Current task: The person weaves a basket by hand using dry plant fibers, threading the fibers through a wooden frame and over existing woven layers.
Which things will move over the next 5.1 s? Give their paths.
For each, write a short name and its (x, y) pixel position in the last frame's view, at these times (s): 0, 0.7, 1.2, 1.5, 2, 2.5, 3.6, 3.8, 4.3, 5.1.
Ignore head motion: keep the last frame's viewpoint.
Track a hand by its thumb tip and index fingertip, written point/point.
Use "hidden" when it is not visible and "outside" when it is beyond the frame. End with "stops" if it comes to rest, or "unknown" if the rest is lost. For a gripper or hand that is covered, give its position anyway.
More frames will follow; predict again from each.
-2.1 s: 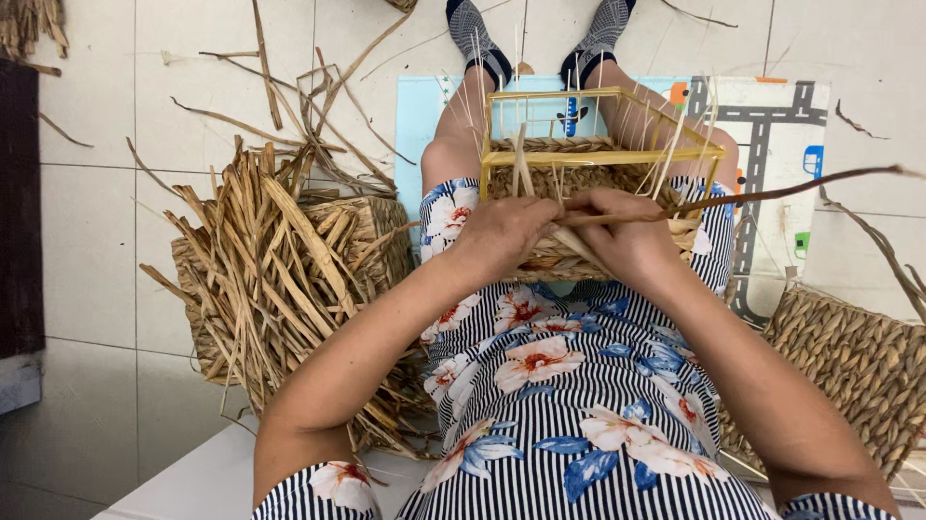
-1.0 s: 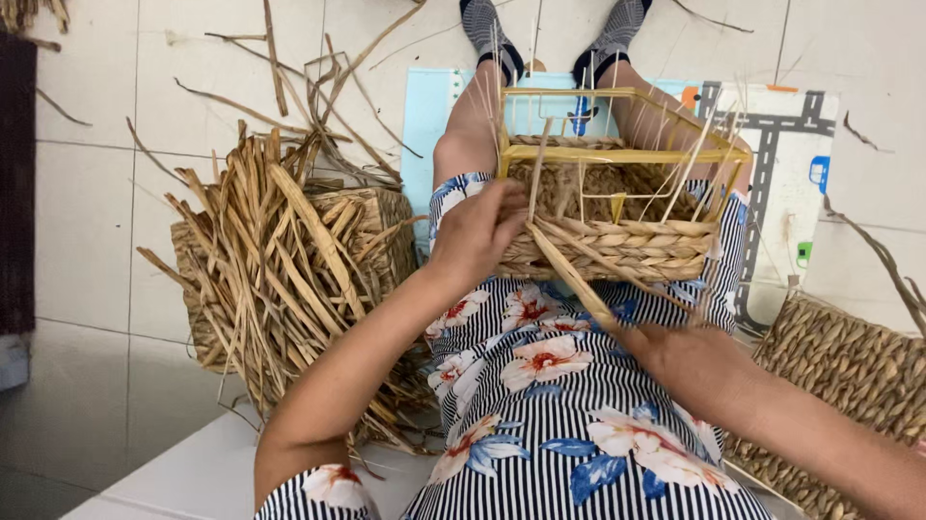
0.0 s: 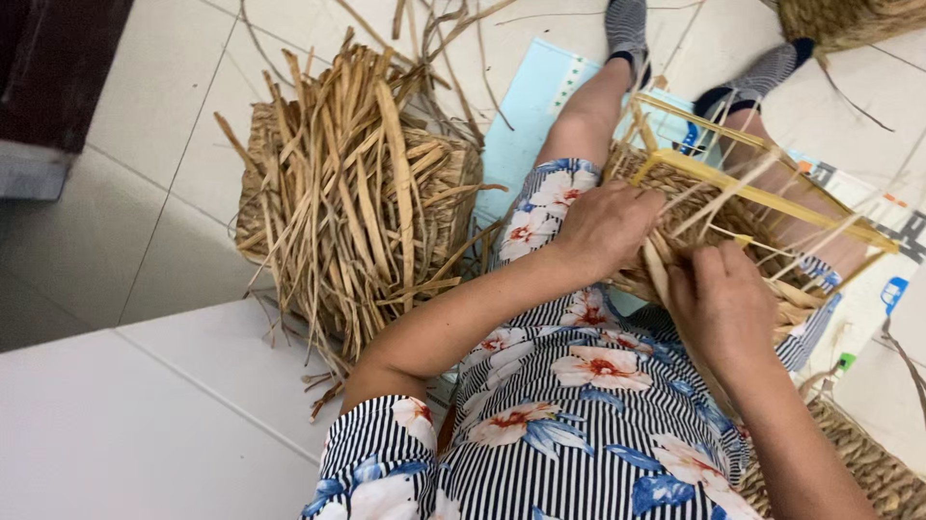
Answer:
partly woven basket with yellow frame: (731, 228) (717, 213) (722, 218) (722, 218) (722, 218) (775, 230) (766, 233) (761, 236) (770, 235) (752, 240)
wide pale dry fiber strand: (658, 274) (662, 258) (698, 302) (698, 302) (698, 302) (779, 323) (909, 236) (873, 282) outside outside
long tan dry fiber strand: hidden (374, 198) (540, 258) (661, 253) (720, 280) (807, 319) (822, 345) (828, 359) (713, 295) hidden
left hand: (644, 217)/(645, 211) (383, 227)/(378, 229) (484, 254)/(489, 250) (394, 225)/(401, 227) (563, 224)/(567, 210) (648, 247)/(647, 241) (665, 236)/(660, 229) (657, 244)/(669, 233) (682, 253)/(679, 241) (694, 265)/(698, 259)
right hand: (672, 271)/(689, 261) (687, 309)/(692, 290) (604, 265)/(593, 254) (851, 302)/(843, 298) (749, 317)/(751, 311) (683, 256)/(688, 237) (711, 264)/(717, 247) (696, 251)/(690, 229) (757, 274)/(770, 262) (736, 287)/(748, 279)

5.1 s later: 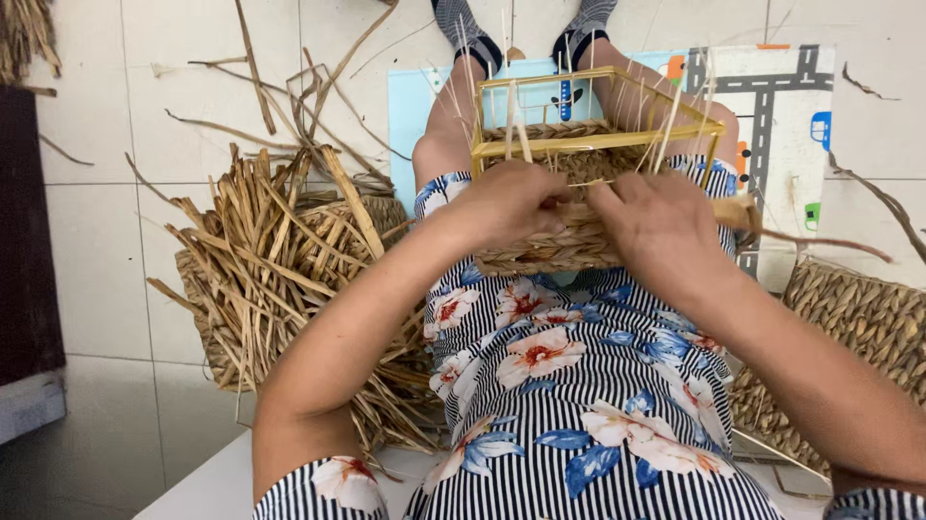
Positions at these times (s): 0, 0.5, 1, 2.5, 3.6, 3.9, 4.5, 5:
dry fiber strand with thin brown tip: (796, 240) (745, 158) (682, 180) (762, 223) (671, 292) (651, 308) stops
wide pale dry fiber strand: (726, 212) (702, 178) (669, 211) (613, 275) (679, 188) hidden hidden hidden
long tan dry fiber strand: hidden hidden hidden hidden hidden (666, 237) (744, 305) (752, 253)
left hand: (561, 216)/(564, 208) (552, 206)/(551, 189) (555, 217)/(554, 202) (563, 202)/(555, 202) (581, 204)/(574, 203) (574, 206)/(580, 197) (557, 218)/(559, 197) (561, 219)/(556, 198)
right hand: (607, 218)/(611, 207) (561, 228)/(572, 217) (587, 195)/(594, 203) (603, 216)/(612, 205) (590, 256)/(601, 244) (605, 224)/(610, 208) (575, 216)/(581, 207) (578, 217)/(584, 204)

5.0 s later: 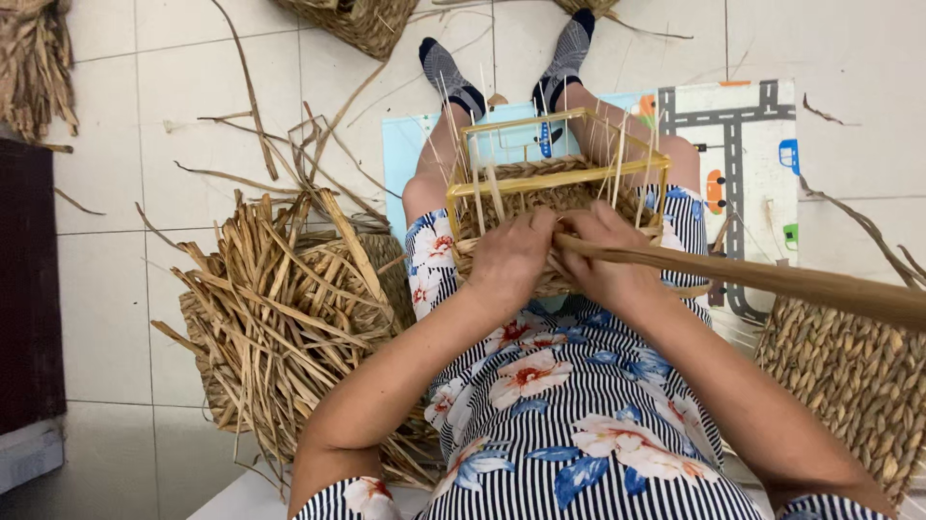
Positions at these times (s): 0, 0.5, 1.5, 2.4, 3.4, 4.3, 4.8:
long tan dry fiber strand: (723, 270) (667, 364) (561, 313) (579, 211) (628, 95) (600, 136) (596, 167)
left hand: (546, 245)/(540, 225) (542, 247)/(538, 230) (543, 242)/(534, 241) (566, 268)/(556, 255) (563, 232)/(567, 210) (577, 200)/(566, 191) (563, 231)/(570, 200)
right hand: (561, 242)/(565, 231) (631, 93)/(630, 86) (551, 217)/(541, 216) (592, 133)/(594, 125) (711, 32)/(728, 16) (632, 202)/(633, 195) (611, 215)/(603, 193)

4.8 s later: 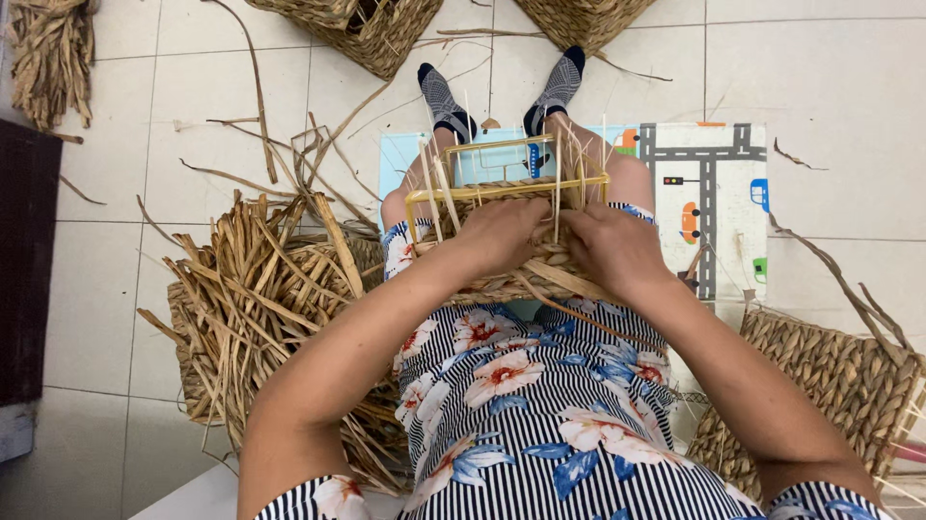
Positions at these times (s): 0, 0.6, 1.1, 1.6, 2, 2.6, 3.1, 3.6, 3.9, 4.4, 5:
wide pale dry fiber strand: (572, 282) (572, 282) (579, 272) (563, 265) (578, 271) (594, 278) (591, 282) (575, 276) (646, 179) (606, 155) (578, 285)
long tan dry fiber strand: (559, 194) (551, 230) (534, 229) (473, 152) (732, 241) (702, 243) (703, 248) (637, 235) (633, 191) (573, 272) (701, 265)
left hand: (527, 252)/(535, 223) (531, 247)/(529, 238) (517, 251)/(513, 237) (445, 192)/(412, 159) (620, 246)/(624, 227) (512, 239)/(512, 232) (554, 230)/(561, 229) (547, 240)/(553, 231) (551, 241)/(550, 235) (543, 240)/(541, 236) (551, 233)/(543, 232)
right hand: (571, 239)/(564, 218) (570, 238)/(581, 213) (592, 245)/(596, 235) (577, 259)/(579, 250) (546, 235)/(549, 203) (645, 224)/(636, 230) (617, 272)/(618, 267) (585, 291)/(584, 282) (599, 225)/(592, 212) (566, 240)/(565, 247) (600, 256)/(601, 248)

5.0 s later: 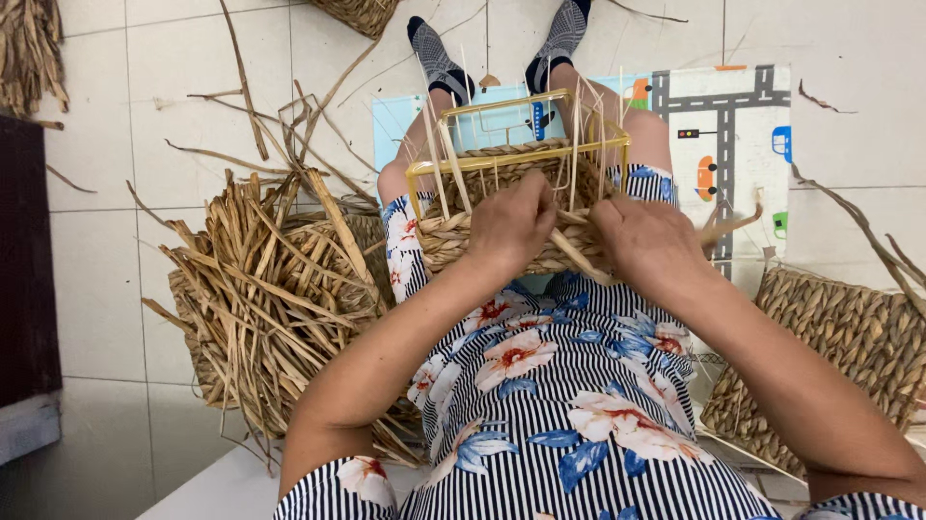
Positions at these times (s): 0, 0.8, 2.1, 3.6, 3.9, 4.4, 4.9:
wide pale dry fiber strand: (582, 260) (665, 179) (607, 257) (650, 286) (649, 283) (615, 213) (626, 215)
long tan dry fiber strand: (716, 231) (719, 260) (778, 240) (628, 197) (615, 206) (637, 161) (664, 109)
left hand: (550, 206)/(541, 206) (567, 208)/(556, 209) (570, 202)/(565, 198) (591, 202)/(585, 196) (592, 208)/(588, 204) (598, 197)/(596, 186) (598, 205)/(593, 199)
right hand: (605, 228)/(605, 219) (600, 223)/(598, 196) (614, 227)/(627, 216) (658, 198)/(659, 165) (617, 208)/(624, 206) (611, 226)/(629, 219) (621, 177)/(619, 168)

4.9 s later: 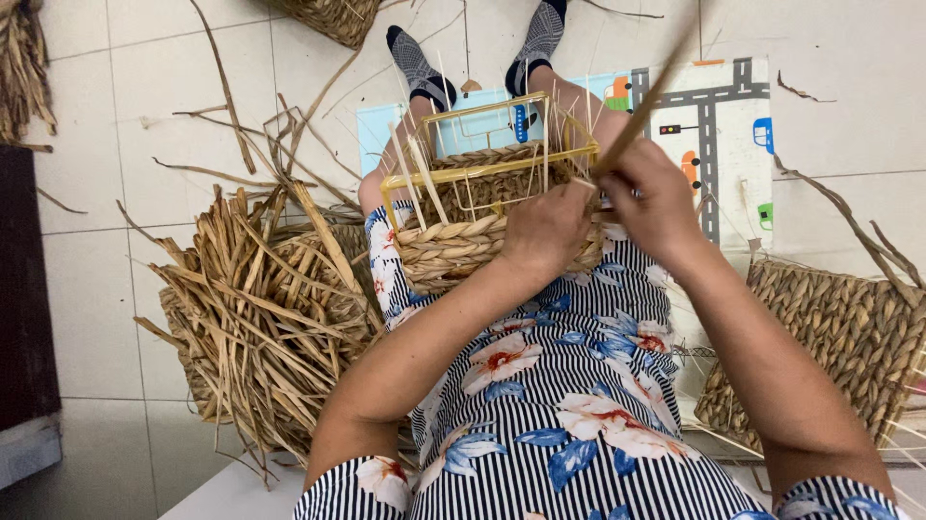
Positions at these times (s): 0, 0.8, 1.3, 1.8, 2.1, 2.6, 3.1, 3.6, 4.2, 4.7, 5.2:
partly woven basket with yellow frame: (492, 195) (493, 199) (495, 196) (503, 193) (502, 194) (502, 197) (483, 218) (529, 233) (547, 176) (553, 177) (534, 188)
wide pale dry fiber strand: (608, 217) (627, 219) (659, 219) (659, 219) (659, 219) (648, 234) (678, 223) (495, 400) (502, 299) (443, 240) (373, 189)
long tan dry fiber strand: (644, 108) (495, 119) (669, 173) (701, 174) (696, 174) (753, 203) (763, 252) (599, 342) (532, 293) (484, 284) (528, 322)
left hand: (584, 206)/(579, 200) (574, 206)/(577, 205) (579, 204)/(572, 206) (631, 182)/(637, 180) (626, 184)/(638, 176) (620, 189)/(627, 182) (588, 226)/(582, 225) (416, 321)/(417, 309) (439, 248)/(431, 244) (443, 254)/(436, 243) (451, 250)/(444, 246)
right hand: (605, 177)/(603, 168) (618, 180)/(621, 170) (704, 145)/(701, 153) (749, 159)/(748, 141) (751, 148)/(743, 138) (649, 238)/(639, 257) (713, 162)/(693, 157) (698, 164)/(687, 145) (647, 209)/(670, 167) (479, 235)/(478, 225) (509, 244)/(509, 196)

